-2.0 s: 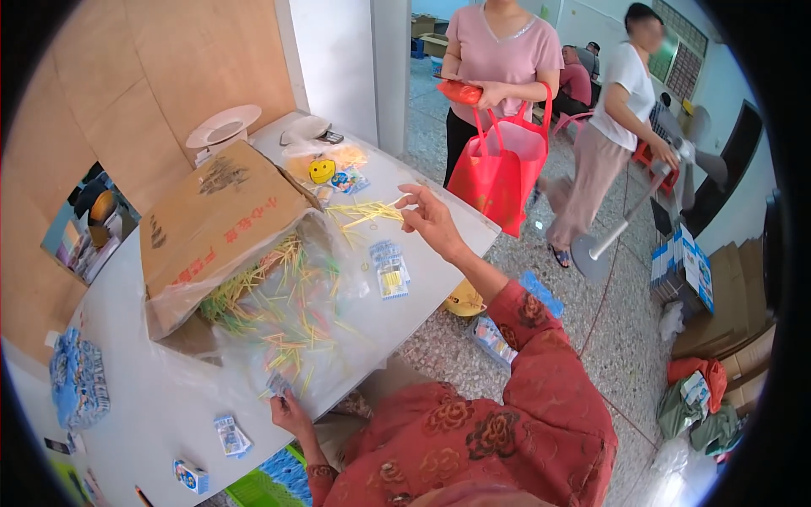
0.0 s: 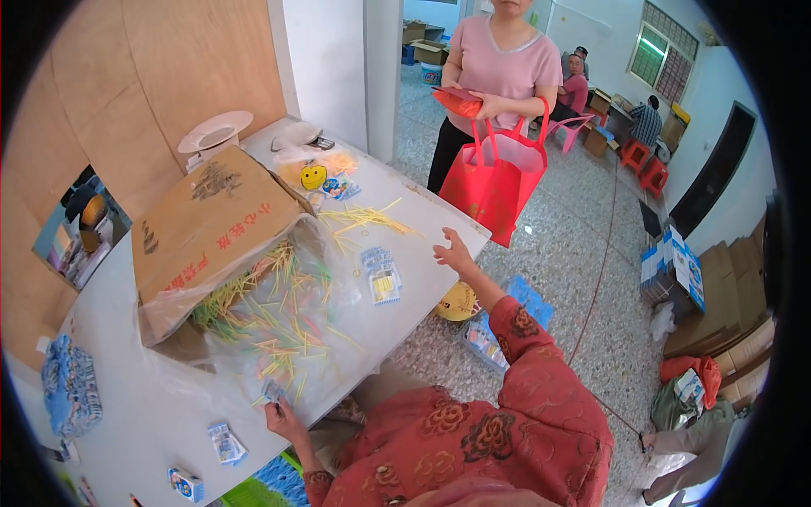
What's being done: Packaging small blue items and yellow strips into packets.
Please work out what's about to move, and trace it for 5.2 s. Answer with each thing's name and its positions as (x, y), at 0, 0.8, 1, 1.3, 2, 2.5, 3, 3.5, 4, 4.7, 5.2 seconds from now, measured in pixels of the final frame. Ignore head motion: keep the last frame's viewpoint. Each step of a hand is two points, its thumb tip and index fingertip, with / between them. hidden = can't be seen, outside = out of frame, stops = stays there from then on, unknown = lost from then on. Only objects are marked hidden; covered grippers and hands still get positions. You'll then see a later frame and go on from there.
small blue and clear packet: (274, 392) (269, 394) (276, 393) (272, 391) (274, 390) (273, 392) (272, 391) (273, 392) (271, 393) (239, 414) (243, 405)
left hand: (279, 399)/(280, 403) (277, 401)/(279, 406) (280, 400)/(282, 405) (279, 398)/(280, 401) (280, 399)/(279, 401) (279, 398)/(279, 399) (279, 398)/(282, 405) (279, 399)/(281, 407) (279, 399)/(280, 403) (250, 417)/(252, 418) (251, 410)/(253, 410)
right hand: (431, 249)/(440, 229) (684, 121)/(698, 124) (734, 157)/(745, 164) (506, 218)/(521, 199) (451, 270)/(467, 249) (420, 304)/(426, 279) (420, 310)/(422, 286) (420, 311)/(421, 289) (423, 314)/(421, 292) (415, 318)/(418, 292) (442, 191)/(445, 164)

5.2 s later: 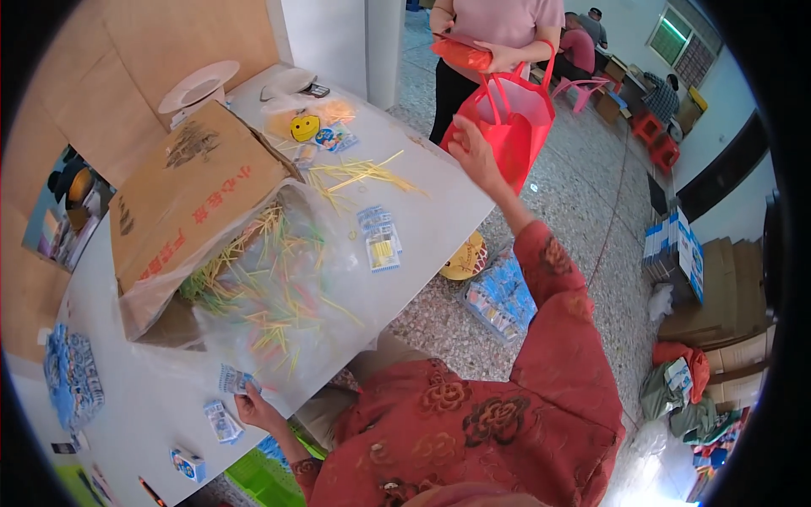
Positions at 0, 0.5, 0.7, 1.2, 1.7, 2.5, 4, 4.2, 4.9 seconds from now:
small blue and clear packet: (237, 380) (236, 384) (238, 384) (238, 385) (238, 383) (247, 374) (289, 356) stops
left hand: (245, 385)/(247, 385) (246, 388)/(250, 390) (247, 389)/(249, 388) (246, 389)/(248, 389) (247, 387)/(250, 388) (258, 379)/(257, 376) (297, 362)/(297, 360) stops
right hand: (451, 147)/(456, 117) (448, 95)/(458, 73) (446, 92)/(456, 68) (433, 89)/(444, 67) (436, 99)/(437, 85) (436, 150)/(434, 151) (422, 212)/(418, 200) (420, 214)/(416, 201) (438, 169)/(438, 148)

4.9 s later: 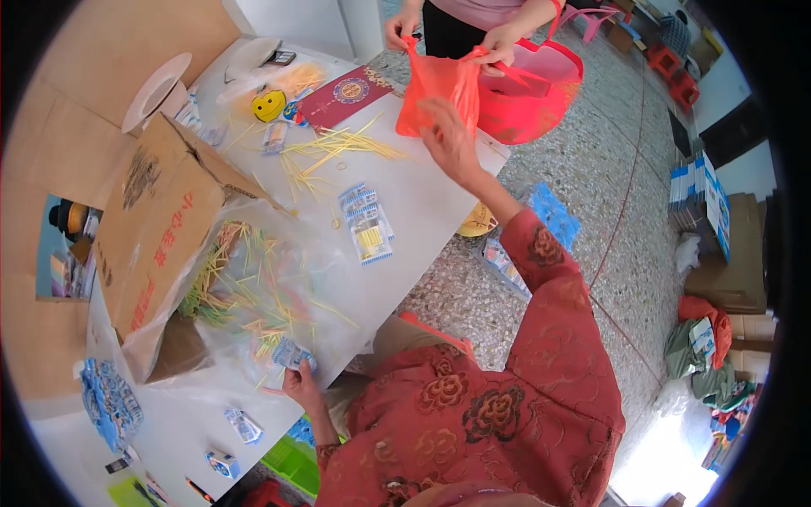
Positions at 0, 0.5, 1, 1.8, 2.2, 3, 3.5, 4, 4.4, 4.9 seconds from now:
orange-red plastic bag: (438, 95) (437, 105) (446, 111) (444, 117) (439, 118) (447, 109) (98, 132) stops
right hand: (424, 132)/(420, 106) (433, 79)/(432, 71) (462, 142)/(456, 130) (438, 95)/(446, 88) (404, 87)/(408, 73) (391, 115)/(395, 91) (388, 119)/(388, 94) (401, 106)/(405, 84) (451, 83)/(458, 61) (268, 50)/(249, 35)

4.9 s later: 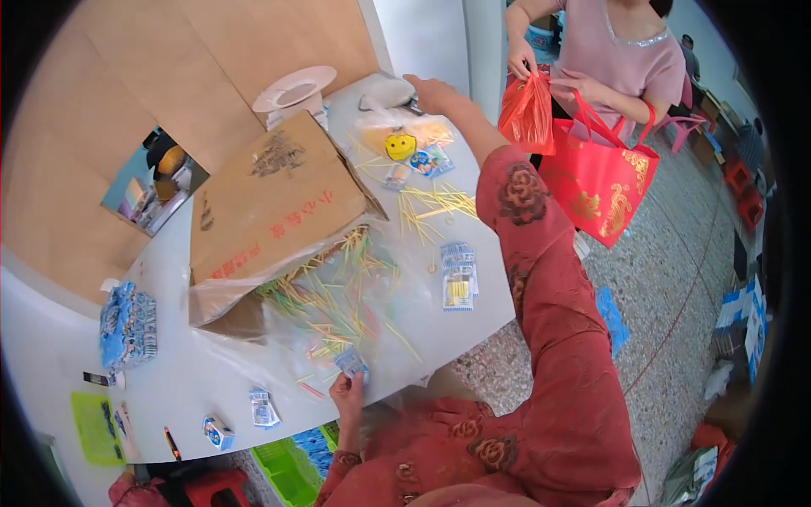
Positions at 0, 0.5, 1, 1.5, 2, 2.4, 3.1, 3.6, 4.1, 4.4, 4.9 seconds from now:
small blue and clear packet: (351, 363) (355, 364) (356, 364) (356, 361) (357, 364) (316, 345) (324, 399) (348, 389) (286, 380) (292, 382) (296, 382)
left hand: (357, 374)/(357, 370) (361, 374)/(361, 369) (363, 375)/(364, 370) (361, 373)/(362, 368) (363, 375)/(365, 371) (328, 358)/(326, 350) (333, 402)/(328, 402) (357, 398)/(353, 397) (298, 388)/(299, 385) (303, 389)/(304, 386) (306, 388)/(308, 386)
right hand: (420, 99)/(405, 79) (397, 102)/(381, 87) (395, 120)/(384, 106) (390, 120)/(372, 110) (453, 182)/(435, 168) (465, 251)/(453, 233) (340, 400)/(324, 399) (354, 402)/(349, 395) (351, 331)/(345, 324) (347, 330)/(350, 321) (355, 326)/(350, 321)

